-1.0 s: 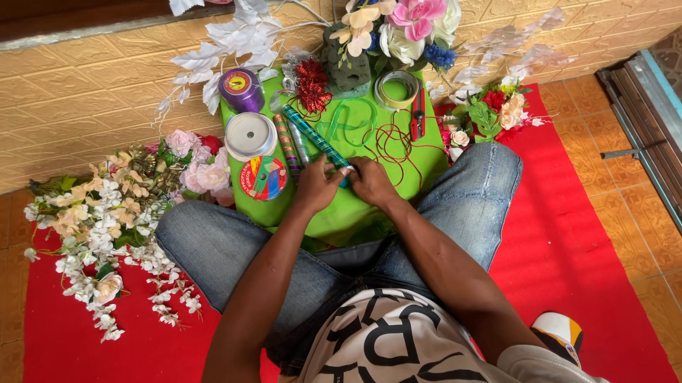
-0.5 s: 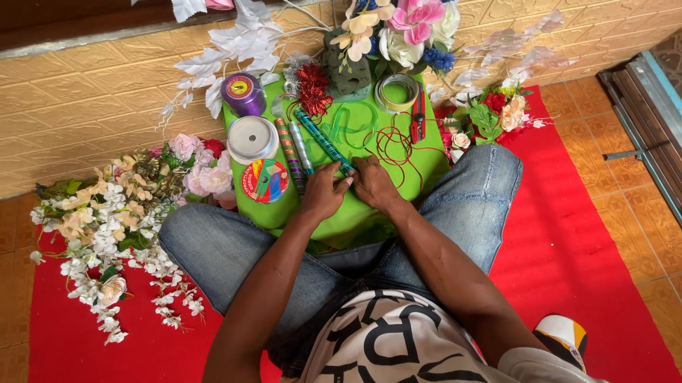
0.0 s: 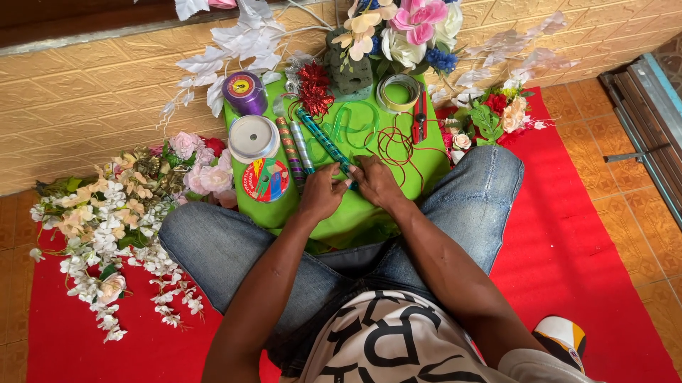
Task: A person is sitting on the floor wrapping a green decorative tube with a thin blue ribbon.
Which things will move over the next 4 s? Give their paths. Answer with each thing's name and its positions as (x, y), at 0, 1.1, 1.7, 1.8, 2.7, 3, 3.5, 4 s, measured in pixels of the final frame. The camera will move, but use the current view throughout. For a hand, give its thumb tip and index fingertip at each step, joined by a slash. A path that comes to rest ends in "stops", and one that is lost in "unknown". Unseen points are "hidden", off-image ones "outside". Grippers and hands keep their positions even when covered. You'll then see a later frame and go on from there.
left hand: (347, 183)/(339, 163) (341, 175)/(342, 167) (338, 175)/(341, 169) (338, 175)/(341, 169) (334, 174)/(329, 177) stops

